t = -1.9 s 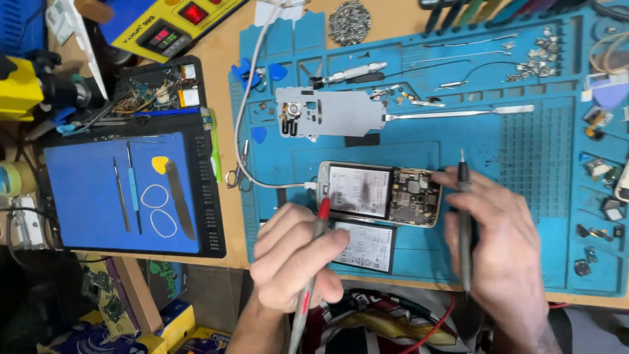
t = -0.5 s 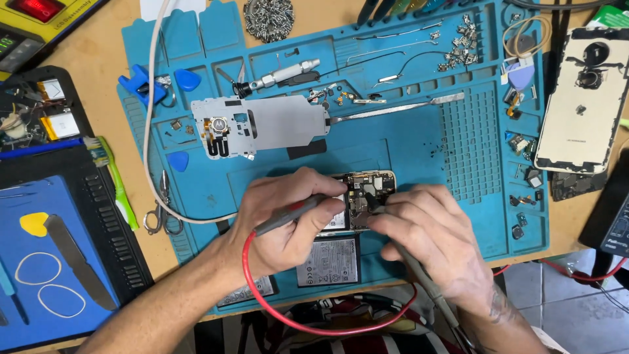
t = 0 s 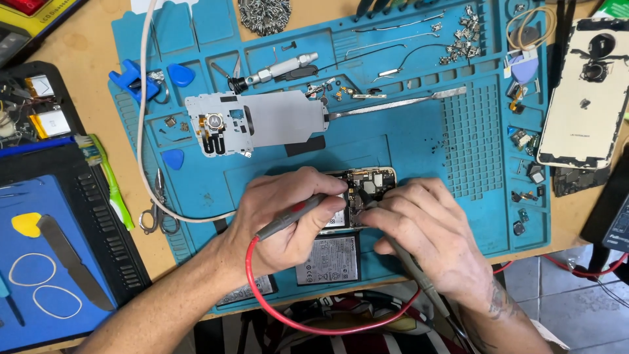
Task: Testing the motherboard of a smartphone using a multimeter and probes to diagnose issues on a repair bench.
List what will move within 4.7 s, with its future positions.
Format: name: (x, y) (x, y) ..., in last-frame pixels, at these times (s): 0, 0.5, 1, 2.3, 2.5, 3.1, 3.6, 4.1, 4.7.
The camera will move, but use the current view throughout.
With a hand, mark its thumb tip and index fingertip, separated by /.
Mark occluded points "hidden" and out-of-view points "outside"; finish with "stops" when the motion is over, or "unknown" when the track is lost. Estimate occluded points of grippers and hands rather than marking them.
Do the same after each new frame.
red and grey multimeter probe: (299, 210) (299, 211) (281, 202) (275, 195) (276, 195) (279, 196) (281, 196) (283, 196) (296, 210)
black and grey multimeter probe: (408, 260) (403, 257) (395, 269) (391, 264) (393, 264) (391, 264) (390, 264) (391, 264) (399, 261)
left hand: (337, 202)/(338, 190) (338, 204)/(338, 190) (320, 189)/(315, 181) (313, 190)/(308, 175) (312, 191)/(307, 174) (316, 189)/(310, 178) (318, 189)/(312, 178) (319, 189)/(314, 176) (340, 201)/(342, 192)

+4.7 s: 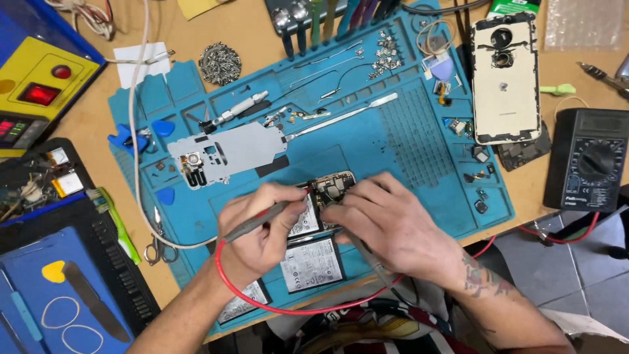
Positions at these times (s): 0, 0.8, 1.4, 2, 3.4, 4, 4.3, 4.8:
red and grey multimeter probe: (263, 217) (266, 216) (267, 216) (267, 216) (266, 228) (272, 228) (266, 233) (245, 236)
black and grey multimeter probe: (362, 248) (364, 249) (364, 249) (365, 250) (384, 190) (379, 191) stops
left hand: (300, 203)/(303, 196) (302, 205)/(303, 195) (302, 205)/(304, 195) (302, 206)/(304, 195) (289, 212)/(294, 209) (291, 210)/(296, 209) (288, 222)/(292, 213) (269, 229)/(271, 218)
right hand: (330, 235)/(327, 213) (332, 235)/(326, 214) (333, 236)/(327, 214) (333, 236)/(327, 215) (378, 183)/(364, 166) (367, 184)/(358, 167) stops

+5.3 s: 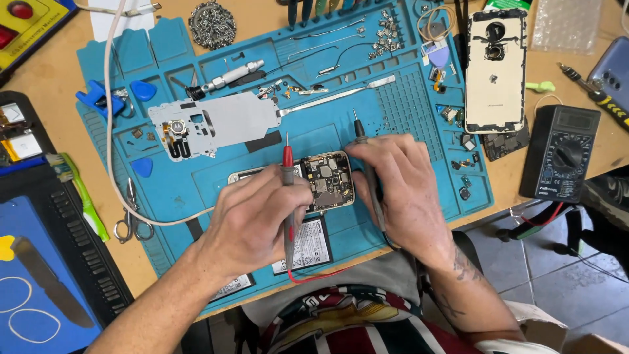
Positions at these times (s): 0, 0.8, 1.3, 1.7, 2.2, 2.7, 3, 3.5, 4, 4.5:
red and grey multimeter probe: (288, 202) (296, 181) (306, 178) (311, 179) (312, 178) (310, 183) (288, 196) (269, 190) (276, 187) (284, 181)
black and grey multimeter probe: (370, 174) (366, 175) (364, 177) (361, 177) (365, 171) (380, 177) (580, 138) (550, 115) (481, 142) (410, 170)
loose black phone motherboard: (505, 143) (505, 143) (505, 143) (505, 143) (505, 143) (505, 143) (505, 143) (514, 144) (446, 164) (375, 185)
left hand: (295, 197)/(302, 202) (310, 170)/(313, 174) (309, 169)/(326, 168) (310, 168)/(328, 168) (312, 165)/(326, 170) (330, 167)/(322, 169) (317, 188)/(306, 192) (274, 179)/(282, 195) (281, 186)/(287, 194) (314, 209)/(298, 179)
right hand: (354, 171)/(351, 150) (347, 175)/(349, 152) (352, 177)/(350, 154) (352, 173)/(347, 153) (355, 173)/(348, 154) (374, 177)/(367, 154) (515, 160)/(578, 106) (493, 157)/(542, 84) unknown

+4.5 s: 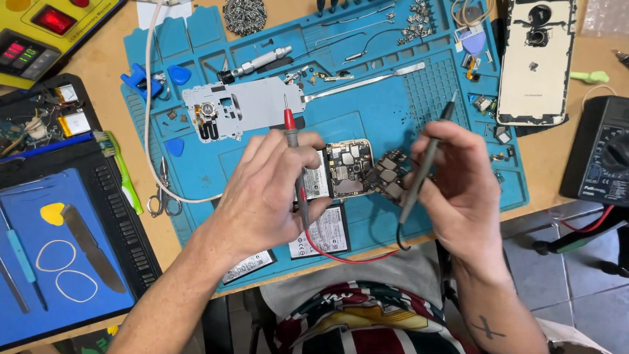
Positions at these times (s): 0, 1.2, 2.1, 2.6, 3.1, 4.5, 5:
red and grey multimeter probe: (298, 167) (301, 171) (314, 182) (323, 181) (322, 182) (306, 176) (298, 175)
black and grey multimeter probe: (427, 162) (417, 167) (416, 166) (409, 178) (411, 179) (385, 173) (413, 170)
loose black phone motherboard: (390, 177) (379, 177) (371, 169) (366, 173) (366, 182) (357, 173) (380, 169)
left hand: (326, 197)/(311, 165) (330, 200)/(315, 162) (350, 212)/(328, 171) (366, 213)/(338, 170) (347, 213)/(334, 179) (333, 205)/(315, 175) (294, 182)/(308, 180)
right hand: (414, 178)/(432, 132) (397, 177)/(424, 137) (392, 175)/(426, 136) (383, 189)/(420, 147) (379, 206)/(416, 150) (358, 210)/(379, 141) (379, 206)/(411, 136)

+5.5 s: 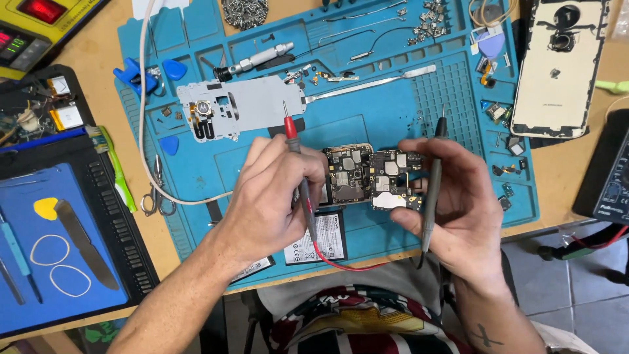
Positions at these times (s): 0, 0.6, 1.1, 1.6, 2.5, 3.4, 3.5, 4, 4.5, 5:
red and grey multimeter probe: (301, 177) (299, 177) (309, 176) (326, 169) (332, 166) (336, 159) (339, 158) (330, 163) stops
black and grey multimeter probe: (434, 184) (432, 183) (428, 184) (420, 188) (415, 190) stops
left hand: (300, 174)/(314, 186) (315, 176)/(315, 183) (306, 173)/(327, 182) (329, 159)/(341, 170) (329, 176)/(346, 168) (317, 186)/(350, 158) (317, 184)/(352, 160) (315, 179)/(344, 165) (323, 180)/(347, 167) (318, 185)/(346, 161)
right hand: (397, 218)/(432, 147) (395, 216)/(428, 148) (391, 219)/(421, 152) (384, 218)/(410, 156) (380, 221)/(408, 160) (380, 222)/(403, 158) stops

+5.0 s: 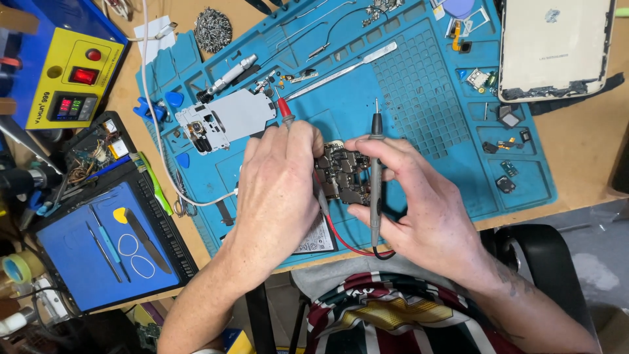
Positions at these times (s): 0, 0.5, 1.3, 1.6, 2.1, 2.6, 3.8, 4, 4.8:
red and grey multimeter probe: (306, 160) (299, 160) (273, 191) (274, 194) (282, 194) (282, 190) (256, 264) (270, 258) (280, 243)
left hand: (296, 181)/(313, 156) (286, 182)/(309, 162) (269, 185)/(279, 201) (270, 184)/(283, 204) (274, 189)/(292, 205) (284, 177)/(291, 195) (269, 280)/(287, 212) (279, 258)/(297, 213) (295, 223)/(299, 209)

